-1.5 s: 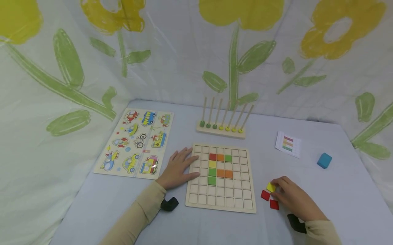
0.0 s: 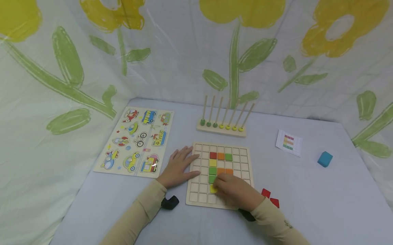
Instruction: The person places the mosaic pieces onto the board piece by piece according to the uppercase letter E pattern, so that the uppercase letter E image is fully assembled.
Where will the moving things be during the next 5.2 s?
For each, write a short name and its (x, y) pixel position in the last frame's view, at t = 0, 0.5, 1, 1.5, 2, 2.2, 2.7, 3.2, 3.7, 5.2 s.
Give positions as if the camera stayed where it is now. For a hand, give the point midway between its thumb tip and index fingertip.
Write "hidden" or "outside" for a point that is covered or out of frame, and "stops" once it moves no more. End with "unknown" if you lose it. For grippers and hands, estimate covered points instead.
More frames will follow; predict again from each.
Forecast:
red square mosaic tile: (275, 203) (275, 203) (275, 202) (274, 201) (272, 200) (272, 200) (238, 194) (221, 190) stops
right hand: (213, 191) (210, 192) (234, 188) (266, 202) (268, 203) (268, 204) (236, 197) (219, 192) (218, 193) (262, 194)

